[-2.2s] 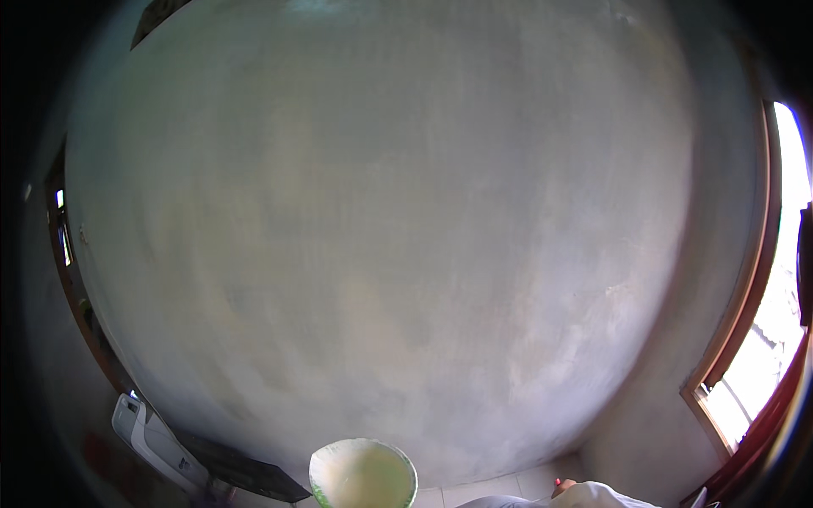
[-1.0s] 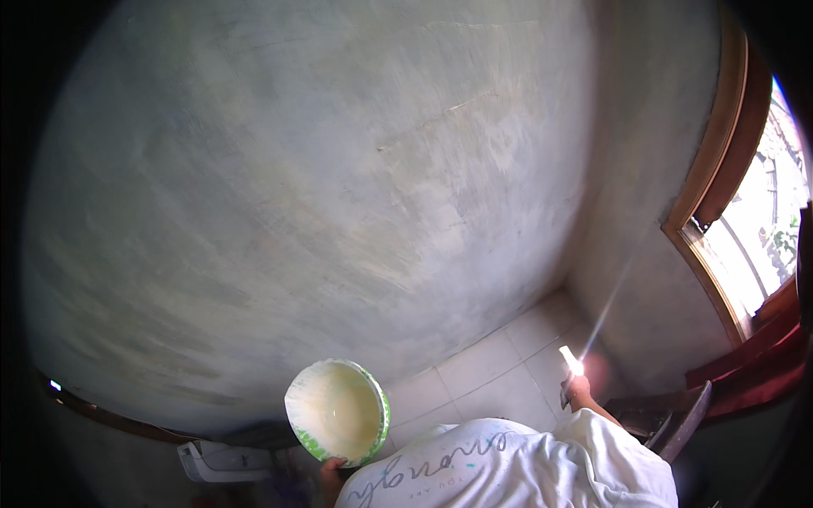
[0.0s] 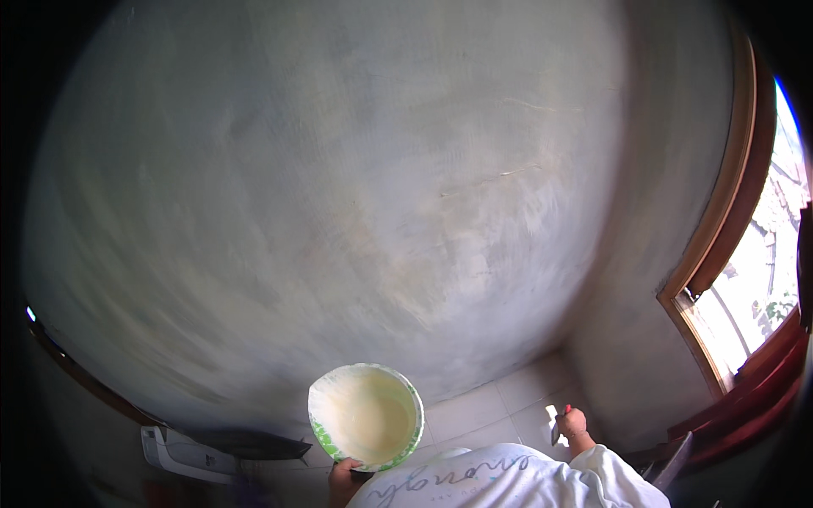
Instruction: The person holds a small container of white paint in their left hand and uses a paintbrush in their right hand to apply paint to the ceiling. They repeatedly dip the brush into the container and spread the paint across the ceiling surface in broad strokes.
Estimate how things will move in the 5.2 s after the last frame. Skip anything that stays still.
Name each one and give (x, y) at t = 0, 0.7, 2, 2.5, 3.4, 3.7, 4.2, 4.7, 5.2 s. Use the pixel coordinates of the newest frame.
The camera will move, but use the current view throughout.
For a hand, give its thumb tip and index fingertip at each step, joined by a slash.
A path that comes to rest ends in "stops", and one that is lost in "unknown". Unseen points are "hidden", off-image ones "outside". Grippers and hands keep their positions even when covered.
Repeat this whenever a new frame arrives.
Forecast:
green plastic paint container: (366, 417) (379, 427) (368, 417) (361, 422) (351, 432) (338, 442) (334, 445) (344, 444) (350, 448)
paintbrush with red-tipped handle: (559, 425) (389, 430) (393, 408) (407, 403) (418, 397) (416, 403) stops
left hand: (356, 460)/(365, 447) (360, 468)/(361, 450) (375, 464)/(371, 445) (369, 470)/(367, 449) (356, 481)/(358, 465) (346, 486)/(349, 474) (346, 489)/(352, 481) (353, 492)/(362, 486) (367, 495)/(374, 491)
right hand: (555, 416)/(564, 417) (381, 435)/(387, 429) (406, 420)/(391, 412) (418, 410)/(406, 401) (424, 408)/(412, 398) (426, 412)/(412, 400) (428, 410)/(413, 398) (424, 410)/(411, 401) (423, 409)/(410, 405)

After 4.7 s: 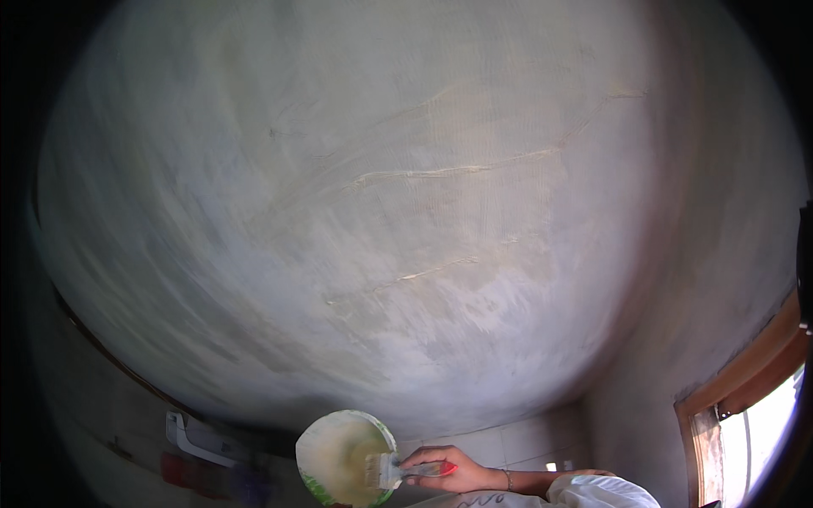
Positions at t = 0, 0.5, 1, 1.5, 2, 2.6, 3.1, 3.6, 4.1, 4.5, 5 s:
green plastic paint container: (346, 460) (351, 462) (346, 456) (337, 443) (344, 443) (335, 452) (343, 448) stops
paintbrush with red-tipped handle: (405, 471) (410, 463) (409, 457) (407, 444) (576, 355) (680, 253) (704, 274) (727, 219) (753, 80) (668, 311) (764, 111)
left hand: (342, 506)/(354, 500) outside/(364, 505) outside/(367, 505) (353, 504)/(371, 498) (343, 502)/(353, 496) (339, 504)/(348, 495) (346, 504)/(354, 494) (348, 503)/(357, 496) (358, 502)/(360, 492) stops
right hand: (412, 481)/(402, 468) (415, 471)/(404, 462) (409, 463)/(400, 456) (421, 442)/(412, 436) (579, 390)/(606, 360) (676, 250)/(689, 244) (694, 255)/(704, 255) (721, 205)/(726, 210) (749, 73)/(749, 70) (672, 308)/(678, 311) (760, 105)/(759, 112)

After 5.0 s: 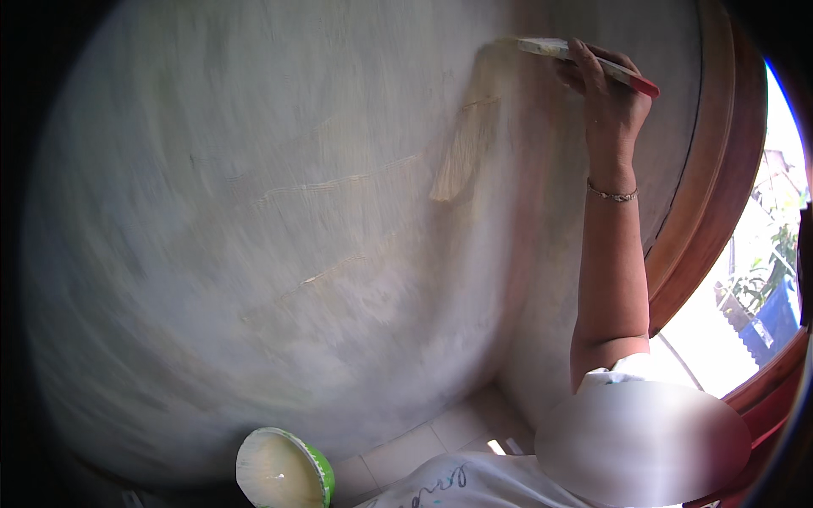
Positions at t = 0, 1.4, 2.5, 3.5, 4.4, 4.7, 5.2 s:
green plastic paint container: (285, 471) (291, 474) (294, 474) (296, 477) (303, 467) (299, 466) (300, 477)
paintbrush with red-tipped handle: (574, 56) (415, 239) (381, 323) (286, 243) (327, 149) (349, 286) (320, 236)
left hand: outside outside/(308, 500) outside/(312, 500) outside/(314, 502) (330, 505)/(330, 499) outside/(332, 503) outside
right hand: (567, 52)/(571, 59) (378, 245)/(402, 223) (404, 342)/(384, 333) (307, 255)/(283, 252) (337, 188)/(315, 178) (359, 302)/(348, 291) (347, 273)/(322, 264)

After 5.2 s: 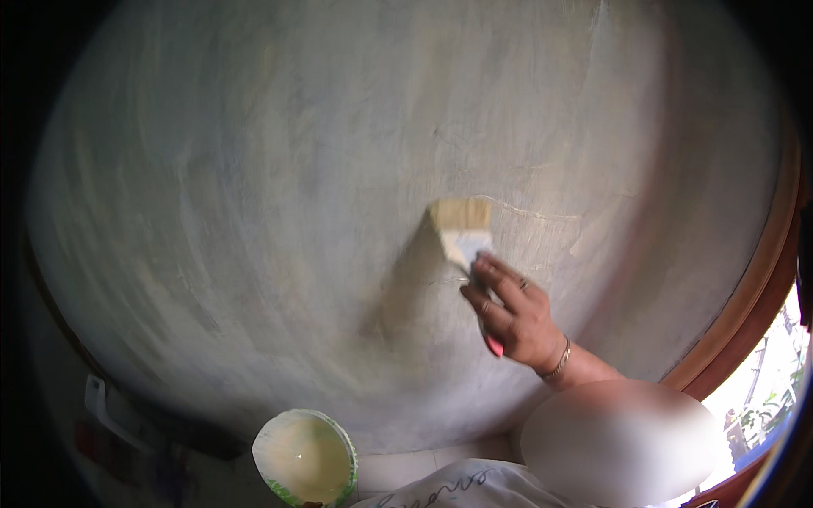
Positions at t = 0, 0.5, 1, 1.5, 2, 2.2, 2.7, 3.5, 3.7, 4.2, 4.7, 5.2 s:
green plastic paint container: (305, 458) (306, 460) (309, 457) (315, 453) (317, 453) (323, 454) (325, 455) (323, 450) (320, 447) (320, 449) (323, 453) (315, 458)
paintbrush with red-tipped handle: (474, 267) (515, 146) (446, 176) (398, 139) (364, 78) (364, 244) (339, 190) (310, 126) (294, 9) (330, 307) (232, 150) (217, 124)
left hand: (325, 505)/(325, 502) (327, 503)/(328, 500) (330, 501)/(331, 499) (331, 496)/(333, 493) (337, 497)/(337, 494) (341, 496)/(341, 493) (342, 498)/(345, 497) (341, 494)/(343, 495) (336, 494)/(338, 494) (338, 495)/(333, 486) (333, 497)/(323, 481) (339, 500)/(333, 495)
right hand: (484, 305)/(471, 291) (504, 182)/(502, 165) (455, 226)/(435, 212) (414, 187)/(393, 172) (367, 114)/(352, 100) (379, 260)/(364, 253) (352, 219)/(341, 211) (319, 120)/(307, 115) (299, 26)/(284, 18) (336, 303)/(325, 297) (246, 182)/(234, 174) (221, 123)/(213, 118)

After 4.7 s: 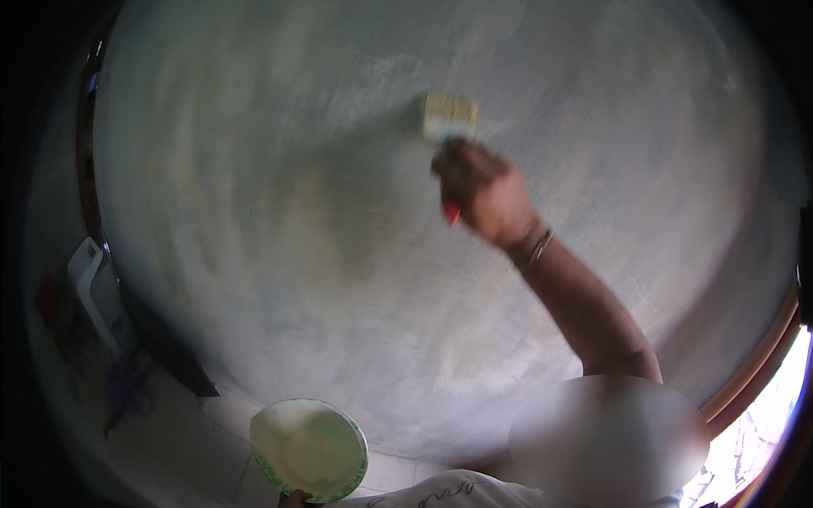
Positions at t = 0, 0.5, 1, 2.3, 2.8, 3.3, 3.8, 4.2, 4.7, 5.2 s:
green plastic paint container: (309, 450) (302, 453) (309, 452) (303, 405) (344, 397) (336, 387) (327, 387) (329, 406) (335, 424) (344, 420)
paintbrush with red-tipped handle: (451, 147) (452, 114) (377, 321) (584, 120) (565, 155) (656, 26) (652, 11) (520, 303) (647, 224) (527, 383)
left hand: (303, 496)/(296, 476) (312, 501)/(307, 494) (312, 498)/(311, 495) (319, 484)/(310, 477) (363, 470)/(354, 464) (369, 465)/(356, 459) (355, 463)/(349, 462) (353, 473)/(345, 470) (339, 480)/(335, 479) (326, 475)/(325, 476)
right hand: (446, 185)/(439, 170) (457, 117)/(452, 106) (381, 312)/(373, 306) (576, 131)/(581, 114) (568, 177)/(563, 161) (651, 29)/(652, 22) (643, 16)/(646, 8) (521, 309)/(514, 301) (633, 239)/(638, 230) (533, 390)/(526, 385)

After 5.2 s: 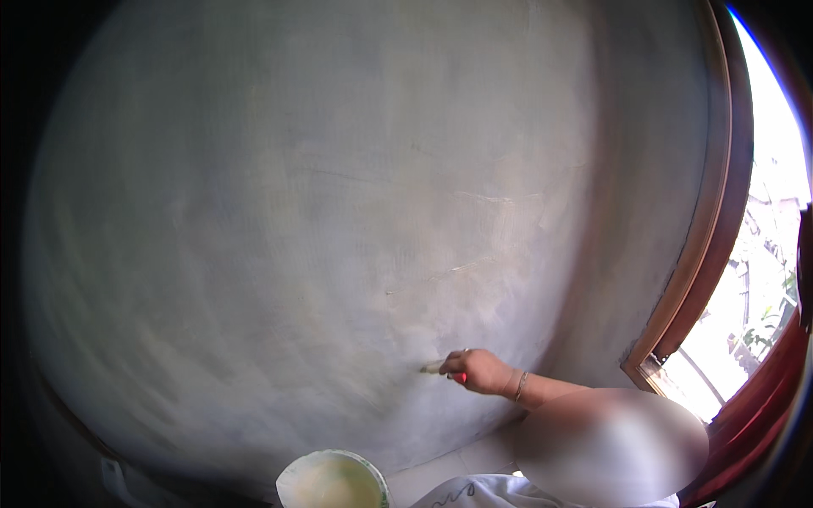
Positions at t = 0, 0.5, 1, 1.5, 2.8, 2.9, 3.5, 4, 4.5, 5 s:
green plastic paint container: (332, 483) (342, 465) (336, 462) (321, 464) (326, 448) (327, 441) (333, 441) (335, 447) (342, 450) (351, 439)
paintbrush with red-tipped handle: (442, 371) (491, 347) (569, 288) (587, 232) (620, 224) (637, 192) (635, 179) (617, 207) (580, 193) (561, 52)
left hand: outside outside outside outside outside/(360, 503) (349, 505)/(360, 500) (357, 503)/(365, 499) (369, 506)/(373, 503) outside/(383, 506) (408, 505)/(397, 504)
right hand: (454, 374)/(444, 372) (498, 349)/(490, 346) (566, 296)/(569, 286) (587, 253)/(593, 244) (616, 238)/(624, 231) (627, 202)/(634, 197) (629, 190)/(638, 184) (618, 214)/(623, 204) (592, 206)/(587, 197) (567, 67)/(564, 56)

